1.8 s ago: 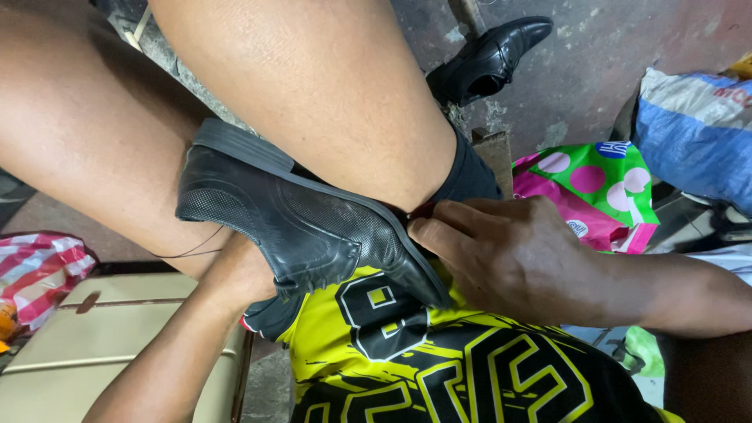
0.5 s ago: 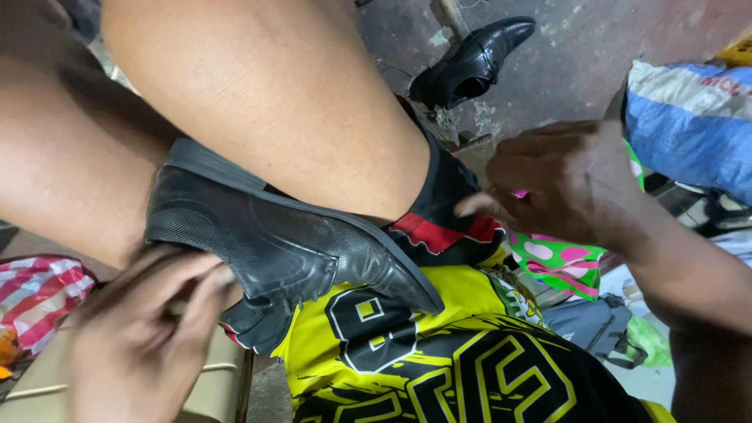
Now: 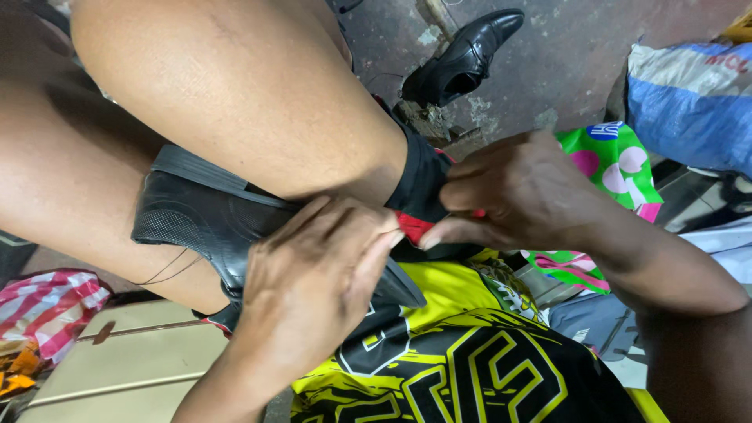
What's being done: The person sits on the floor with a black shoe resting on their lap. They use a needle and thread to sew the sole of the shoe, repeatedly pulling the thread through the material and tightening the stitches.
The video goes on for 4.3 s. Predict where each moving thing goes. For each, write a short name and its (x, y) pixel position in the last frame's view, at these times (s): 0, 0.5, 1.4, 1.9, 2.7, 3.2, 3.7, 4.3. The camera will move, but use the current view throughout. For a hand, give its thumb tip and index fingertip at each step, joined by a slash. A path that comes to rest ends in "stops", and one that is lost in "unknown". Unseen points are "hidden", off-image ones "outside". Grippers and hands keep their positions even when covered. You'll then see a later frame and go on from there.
black leather shoe: (235, 223) (235, 223) (233, 222) (231, 219) (265, 237) (276, 222) (276, 227) (359, 209)
stitching awl needle: hidden (393, 271) (370, 246) (385, 242) (409, 237) (422, 220) (427, 226) (482, 232)
black sewing thread: (170, 270) (303, 279) (365, 263) (173, 261) (191, 259) (196, 258) (187, 261) (170, 267)
left hand: (394, 234)/(384, 219) (294, 284)/(296, 258) (396, 301)/(354, 170) (393, 300)/(362, 158) (220, 278)/(211, 266) (140, 299)/(109, 355) (188, 279)/(183, 272) outside
right hand: (427, 251)/(479, 207) (396, 272)/(394, 265) (372, 237)/(371, 236) (676, 53)/(676, 25) (398, 282)/(377, 213) (389, 268)/(381, 208) (397, 272)/(386, 213) (455, 257)/(450, 193)

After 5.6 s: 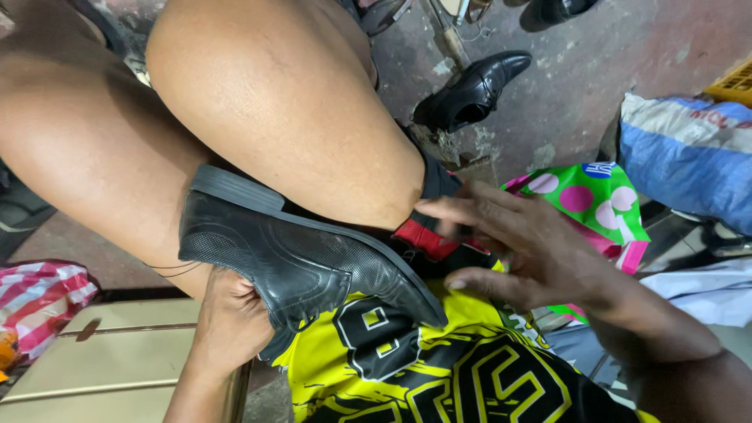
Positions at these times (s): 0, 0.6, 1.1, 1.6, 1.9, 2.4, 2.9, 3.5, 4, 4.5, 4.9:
black leather shoe: (300, 256) (301, 263) (305, 273) (295, 256) (300, 249) (298, 258) (297, 252) (281, 226) (271, 230) (273, 224) (268, 224)
stitching awl needle: hidden hidden (384, 191) (419, 205) (420, 239) (421, 290) (371, 331) (371, 291) (363, 264) (364, 260) (391, 240)
black sewing thread: (176, 269) (177, 274) (174, 279) (158, 265) (171, 276) stops
left hand: (299, 290)/(301, 277) (299, 296)/(302, 266) (296, 309)/(310, 275) (292, 326)/(295, 295) (330, 306)/(335, 277) (306, 331)/(299, 265) (317, 330)/(320, 288) (320, 302)/(317, 279) (338, 291)/(315, 241) (344, 300)/(323, 262) (352, 282)/(326, 248)
right hand: (434, 290)/(406, 211) (451, 207)/(451, 229) (363, 210)/(402, 232) (398, 226)/(409, 246) (437, 217)/(413, 248) (471, 289)/(437, 273) (425, 345)/(378, 325) (426, 311)/(380, 282) (419, 301)/(371, 257) (422, 287)/(369, 254) (407, 280)/(374, 242)

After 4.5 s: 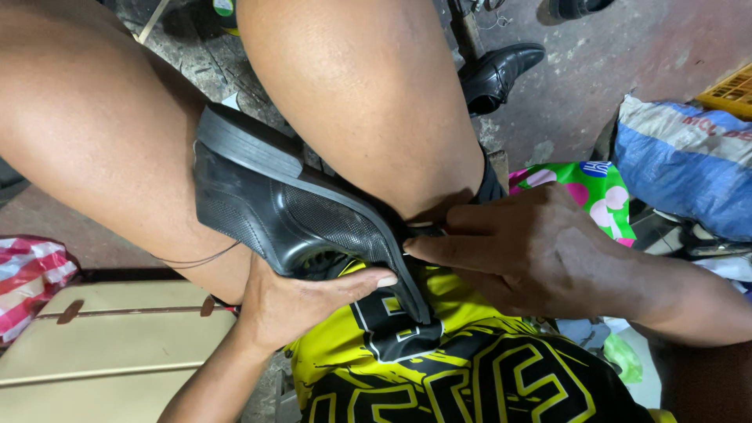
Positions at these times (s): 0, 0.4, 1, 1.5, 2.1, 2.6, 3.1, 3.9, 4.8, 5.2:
black leather shoe: (308, 206) (306, 205) (314, 209) (337, 223) (367, 208) (334, 219) (312, 224) (305, 221) (302, 213) (309, 220)
stitching awl needle: (407, 249) (434, 230) (444, 223) (437, 219) (461, 207) (445, 227) (431, 229) (422, 234) hidden hidden
black sewing thread: (197, 260) (197, 260) (197, 260) (228, 269) (264, 279) (172, 249) (191, 244) (193, 244) (185, 234) (196, 241)
left hand: (380, 289)/(360, 249) (395, 272)/(366, 235) (396, 289)/(382, 251) (209, 277)/(218, 288) (248, 303)/(232, 296) (303, 239)/(305, 263) (346, 255)/(341, 217) (341, 250)/(341, 225) (328, 249)/(325, 232) (324, 250)/(324, 228)
right hand: (464, 279)/(415, 244) (448, 271)/(418, 230) (466, 267)/(441, 238) (463, 227)/(447, 222) (485, 225)/(469, 219) (478, 235)/(459, 227) (476, 258)/(438, 237) (457, 265)/(436, 237) (454, 246)/(438, 233) (441, 254)/(486, 220)

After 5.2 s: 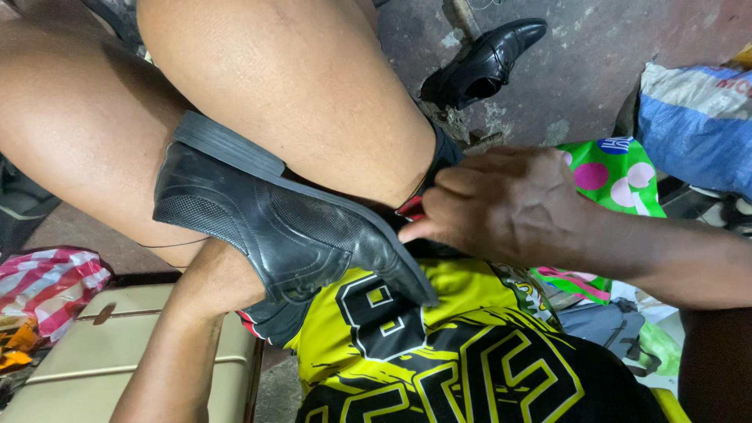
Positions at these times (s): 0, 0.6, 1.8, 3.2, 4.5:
black leather shoe: (288, 221) (286, 219) (263, 199) (251, 192) (268, 201)
black sewing thread: (174, 246) (178, 252) (188, 246) (365, 251) (192, 251)
left hand: (304, 249)/(304, 228) (312, 301)/(294, 273) (416, 248)/(407, 205) (335, 265)/(366, 201) (417, 302)/(388, 155)
right hand: (408, 246)/(453, 209) (444, 230)/(505, 202) (432, 232)/(478, 201) (455, 262)/(448, 260) (613, 59)/(617, 47)

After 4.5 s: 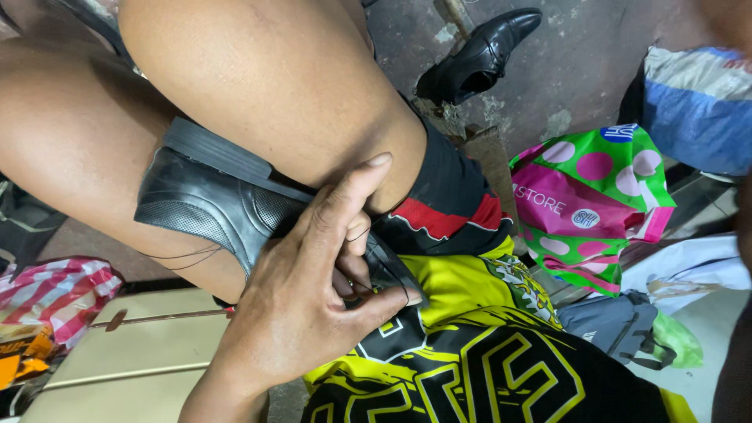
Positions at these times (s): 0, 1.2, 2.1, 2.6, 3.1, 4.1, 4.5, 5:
black leather shoe: (253, 206) (278, 225) (283, 225) (278, 230) (296, 240) (280, 224) (269, 249) (268, 247)
black sewing thread: (186, 256) (425, 227) (412, 221) (154, 255) (159, 256) (139, 261) (431, 210) hidden
left hand: (408, 301)/(372, 156) (255, 272)/(238, 277) (259, 260)/(272, 245) (272, 257)/(275, 248) (271, 286)/(291, 256) (323, 267)/(315, 238) (290, 309)/(281, 275) (302, 317)/(294, 279)
right hand: (603, 49)/(607, 37) (403, 296)/(388, 215) (387, 279)/(377, 216) (419, 292)/(386, 196) (464, 202)/(462, 219) (390, 194)/(394, 233) (500, 157)/(481, 151) (417, 318)/(368, 307)

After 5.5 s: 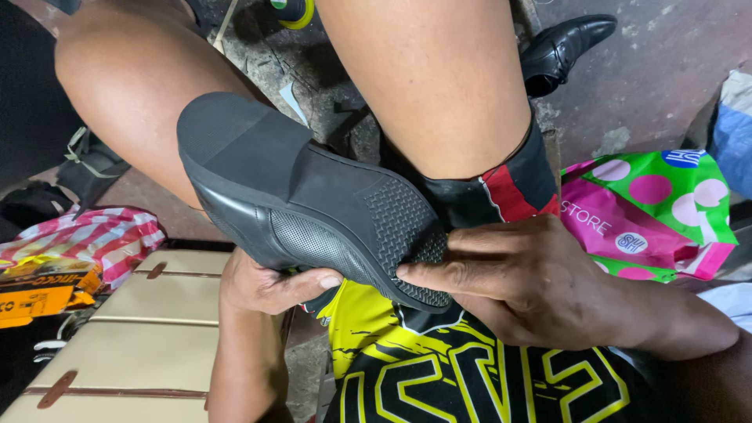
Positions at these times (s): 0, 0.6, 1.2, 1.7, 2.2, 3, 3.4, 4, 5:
black leather shoe: (311, 206) (315, 192) (312, 184) (313, 183) (331, 184) (330, 183) (331, 187) (328, 186) (352, 193)
stitching awl needle: (397, 277) (410, 233) (418, 222) (431, 209) (445, 197) (434, 219) (439, 205) hidden hidden
black sewing thread: hidden (220, 203) (220, 203) (220, 203) (220, 203) (220, 203) (220, 203) (220, 203) (237, 219)
left hand: (333, 274)/(335, 239) (378, 265)/(359, 214) (393, 249)/(374, 212) (396, 238)/(378, 215) (379, 251)/(376, 217) (367, 247)/(372, 220) (373, 255)/(375, 232) (375, 244)/(377, 227) (258, 232)/(230, 206)
right hand: (458, 297)/(409, 269) (456, 243)/(423, 222) (479, 252)/(430, 214) (460, 226)/(445, 214) (495, 250)/(431, 206) (444, 232)/(459, 206) (485, 238)/(443, 214) (472, 253)/(450, 226) (465, 203)/(458, 198)

